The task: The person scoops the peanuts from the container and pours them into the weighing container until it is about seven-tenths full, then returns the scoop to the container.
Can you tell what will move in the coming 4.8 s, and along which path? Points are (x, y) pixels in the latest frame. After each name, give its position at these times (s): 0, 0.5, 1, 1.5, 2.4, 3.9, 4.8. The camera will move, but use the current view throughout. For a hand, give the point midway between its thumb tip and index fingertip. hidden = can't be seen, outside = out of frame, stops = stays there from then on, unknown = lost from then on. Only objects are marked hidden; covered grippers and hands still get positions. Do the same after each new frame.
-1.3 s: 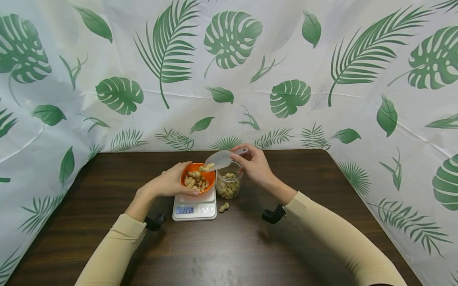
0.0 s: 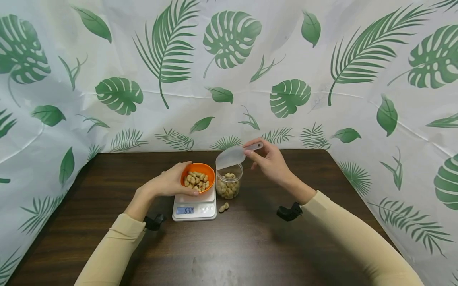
translucent plastic scoop: (234, 156) (239, 154) (236, 159) (234, 164) (231, 168) stops
left hand: (203, 176) (209, 169) (223, 168) (230, 170) stops
right hand: (253, 150) (257, 148) (249, 152) (244, 157) (237, 166) (236, 163) (238, 162)

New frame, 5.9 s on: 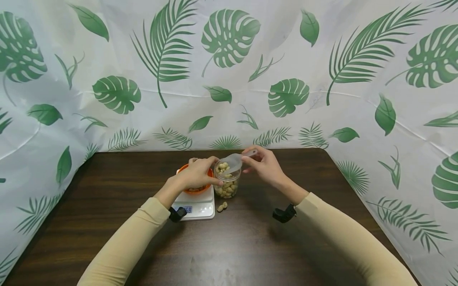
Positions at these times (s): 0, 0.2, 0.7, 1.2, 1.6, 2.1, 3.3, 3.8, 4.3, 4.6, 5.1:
translucent plastic scoop: (233, 162) (234, 161) (236, 162) (239, 161) (243, 160) (239, 156) (221, 160) (225, 159) (233, 151) (235, 154) (231, 163)
left hand: (230, 172) (230, 171) (230, 172) (230, 171) (230, 172) (220, 164) (204, 176) (204, 176) (203, 173) (210, 166) (225, 167)
right hand: (250, 156) (251, 155) (254, 156) (259, 156) (264, 155) (260, 151) (239, 154) (243, 153) (251, 145) (250, 147) (243, 156)

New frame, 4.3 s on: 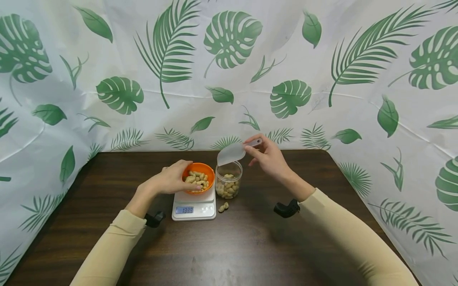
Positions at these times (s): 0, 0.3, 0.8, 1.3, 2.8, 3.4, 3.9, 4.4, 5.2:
translucent plastic scoop: (235, 152) (236, 155) (233, 164) (229, 169) (226, 170) (228, 166) (233, 164) (234, 164) (237, 162)
left hand: (205, 173) (212, 166) (226, 168) (231, 171) stops
right hand: (253, 146) (252, 148) (244, 156) (237, 164) (234, 167) (241, 160) (249, 156) (254, 156) (260, 157)

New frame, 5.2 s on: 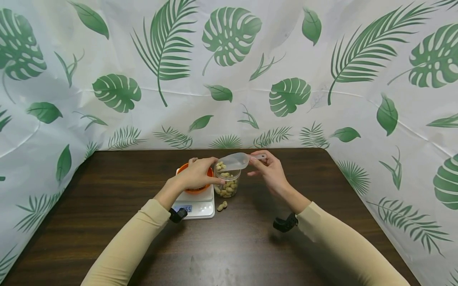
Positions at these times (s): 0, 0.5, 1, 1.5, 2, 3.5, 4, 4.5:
translucent plastic scoop: (236, 161) (238, 160) (235, 156) (225, 157) (222, 159) (238, 152) (240, 157) (232, 165)
left hand: (230, 171) (230, 171) (224, 168) (210, 169) (202, 174) stops
right hand: (259, 156) (261, 156) (258, 152) (248, 152) (243, 153) (259, 146) (258, 150) (248, 158)

